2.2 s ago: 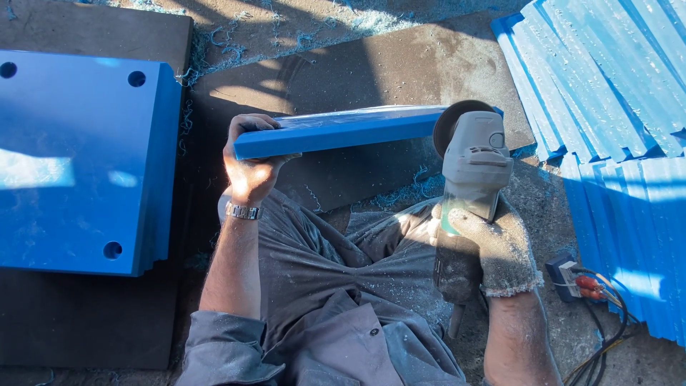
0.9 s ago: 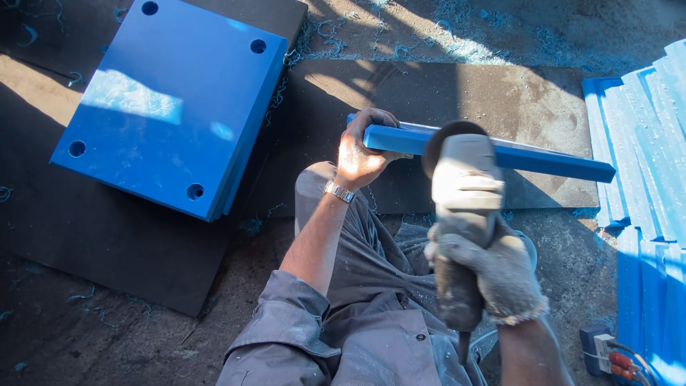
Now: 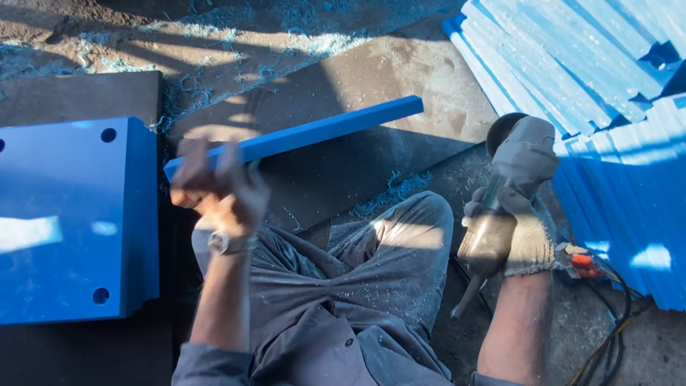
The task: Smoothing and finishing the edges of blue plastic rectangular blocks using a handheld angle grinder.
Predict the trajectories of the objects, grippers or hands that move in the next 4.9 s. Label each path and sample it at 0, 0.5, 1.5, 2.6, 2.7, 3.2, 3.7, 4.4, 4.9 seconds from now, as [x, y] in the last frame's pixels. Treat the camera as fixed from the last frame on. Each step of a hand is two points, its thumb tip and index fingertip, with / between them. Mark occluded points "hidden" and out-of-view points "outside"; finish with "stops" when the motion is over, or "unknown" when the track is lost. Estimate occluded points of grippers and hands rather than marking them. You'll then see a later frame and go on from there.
grey angle grinder: [506, 193] [485, 217] [468, 207] [464, 171] [466, 170] [454, 167] [448, 167] [440, 171] [378, 188]
blue plastic block with four holes: [297, 137] [292, 120] [311, 154] [302, 153] [304, 152] [316, 145] stops
left hand: [252, 157]/[221, 133] [380, 97]/[385, 77] [230, 189]/[208, 170] [226, 185]/[200, 167] [229, 180]/[198, 166] [234, 178]/[227, 160] [246, 176]/[235, 156] stops
right hand: [444, 210]/[435, 202] [485, 210]/[470, 204] [459, 208]/[448, 209] [451, 178]/[450, 163] [452, 176]/[451, 162] [444, 172]/[440, 159] [435, 176]/[433, 165] [427, 179]/[427, 167] [363, 207]/[372, 190]

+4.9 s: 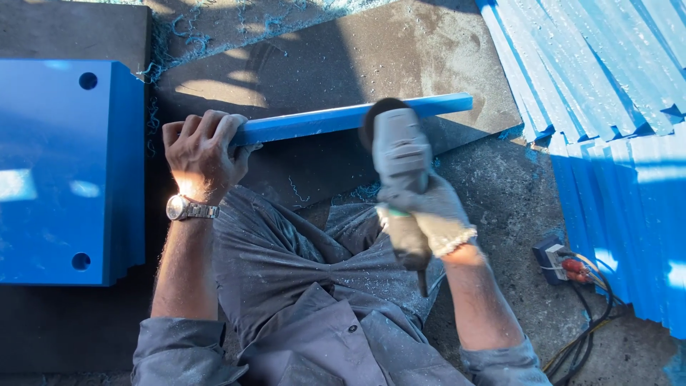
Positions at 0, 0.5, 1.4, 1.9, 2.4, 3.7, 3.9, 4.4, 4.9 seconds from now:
grey angle grinder: [401, 180] [338, 186] [395, 179] [295, 197] [250, 197] [228, 226] [257, 224] [473, 177] [495, 212]
blue plastic block with four holes: [338, 119] [337, 122] [331, 121] [334, 121] [337, 123] [347, 123] [339, 124] [337, 126] [335, 135]
left hand: [253, 144]/[240, 120] [250, 150]/[235, 124] [250, 146]/[193, 121] [247, 144]/[207, 127] [244, 145]/[211, 130] [244, 150]/[215, 133] [244, 148]/[212, 132] [253, 154]/[216, 134] [299, 154]/[303, 130]
right hand: [382, 199]/[392, 180] [324, 206]/[329, 187] [377, 187]/[381, 172] [283, 223]/[286, 202] [235, 221]/[243, 192] [207, 233]/[220, 216] [239, 228]/[247, 210] [480, 163]/[462, 159] [503, 205]/[485, 199]

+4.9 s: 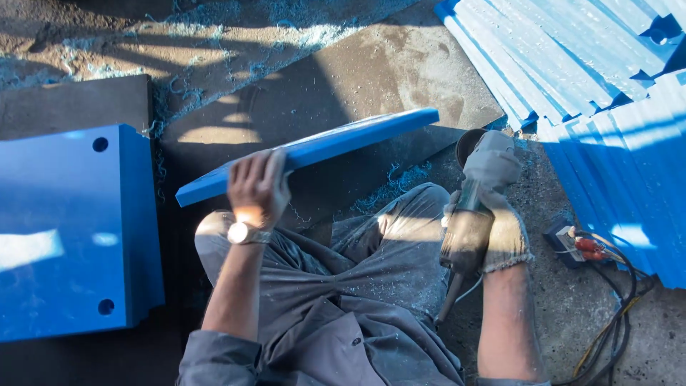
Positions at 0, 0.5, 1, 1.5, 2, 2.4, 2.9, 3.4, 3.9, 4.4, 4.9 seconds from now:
grey angle grinder: [477, 198] [484, 203] [487, 204] [492, 217] [494, 210] [473, 192] [480, 173] [439, 182] [381, 201] [404, 202] [373, 215]
blue plastic block with four holes: [311, 149] [325, 164] [304, 136] [277, 95] [320, 92] [313, 135] [315, 140] [307, 141] [319, 143] [315, 143] [311, 148]
left hand: [280, 172]/[279, 149] [315, 198]/[331, 177] [372, 128]/[383, 97] [381, 47]/[386, 12] [252, 126]/[220, 103] [250, 165]/[215, 145] [252, 170]/[219, 151] [251, 171]/[217, 151] [255, 175]/[222, 155] [253, 177]/[218, 157] [252, 181]/[216, 159]
right hand: [482, 190]/[466, 187] [485, 195]/[467, 199] [499, 203]/[477, 198] [499, 218]/[481, 201] [483, 215]/[464, 201] [465, 203]/[460, 187] [460, 190]/[460, 176] [426, 199]/[422, 184] [367, 228]/[370, 204] [390, 224]/[390, 201] [361, 235]/[364, 205]

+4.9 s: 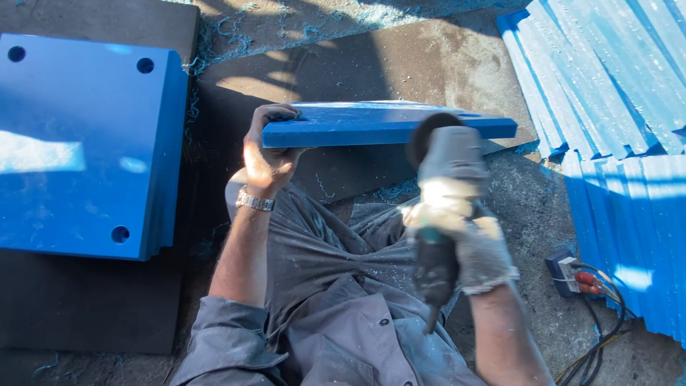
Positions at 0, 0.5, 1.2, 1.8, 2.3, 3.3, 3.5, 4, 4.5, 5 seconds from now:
grey angle grinder: [444, 204] [310, 197] [314, 210] [311, 227] [467, 220] [594, 226] [625, 234] [553, 228] [539, 224] [539, 220]
blue plastic block with four holes: [386, 125] [390, 123] [392, 126] [395, 125] [397, 128] [389, 126] [399, 102] [411, 99] [416, 105] [414, 106]
left hand: [317, 145]/[292, 114] [306, 139]/[278, 112] [306, 147]/[286, 114] [304, 139]/[288, 114] [322, 146]/[296, 118] [328, 145]/[300, 114] [336, 110]/[289, 83] [469, 112]/[469, 78] [467, 117]/[463, 92] [460, 116]/[456, 91]
right hand: [432, 220]/[430, 193] [289, 223]/[300, 190] [288, 242]/[304, 210] [296, 236]/[298, 214] [477, 221]/[451, 207] [576, 226]/[564, 224] [609, 249]/[566, 231] [529, 235]/[553, 228] [515, 246]/[552, 230] [513, 246]/[544, 232]

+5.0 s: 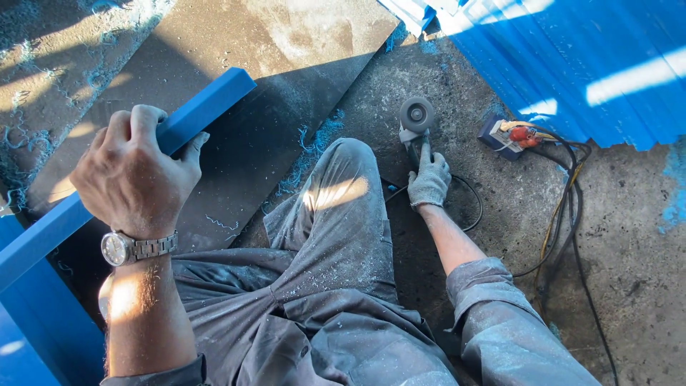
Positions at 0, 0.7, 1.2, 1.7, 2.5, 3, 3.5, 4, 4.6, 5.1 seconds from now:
blue plastic block with four holes: [113, 188] [74, 244] [135, 290] [121, 302] outside outside outside outside stops
left hand: [196, 143]/[152, 133] [118, 246]/[69, 237] [140, 379]/[99, 374] [68, 379]/[82, 351] outside outside outside [6, 381]/outside [352, 218]/[347, 202] [460, 191]/[456, 176]
right hand: [411, 175]/[427, 144] [265, 186]/[258, 179] [219, 206]/[213, 204] [188, 244]/[178, 251] [79, 338]/[81, 327] [37, 319]/[53, 304] [8, 344]/[33, 316] [178, 239]/[175, 227] [530, 107]/[567, 97] outside

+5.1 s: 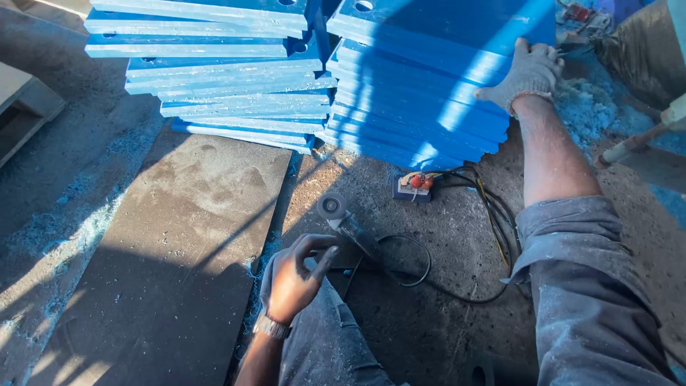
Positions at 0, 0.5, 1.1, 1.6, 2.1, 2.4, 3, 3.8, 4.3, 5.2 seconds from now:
grey angle grinder: [349, 227] [349, 227] [349, 227] [349, 227] [349, 227] [349, 227] [349, 227] [349, 227] [346, 213] [257, 222]
blue plastic block with four holes: [450, 21] [454, 45] [430, 119] [282, 212] [137, 357] [132, 359] [85, 340] [88, 325] [108, 305] [96, 331]
left hand: [337, 252]/[334, 241] [365, 210]/[364, 207] [331, 133]/[334, 125] [211, 274]/[208, 269] outside outside [102, 332]/[66, 330] [121, 319]/[83, 323] [134, 309]/[90, 313] [135, 317]/[99, 322]
right hand: [480, 95]/[524, 38] [479, 129]/[485, 99] [505, 223]/[501, 190] [396, 251]/[368, 224] [239, 281]/[203, 281] [231, 274]/[201, 280] [178, 250]/[162, 234] [257, 265]/[255, 240] [347, 241]/[365, 219] [270, 245]/[256, 242]

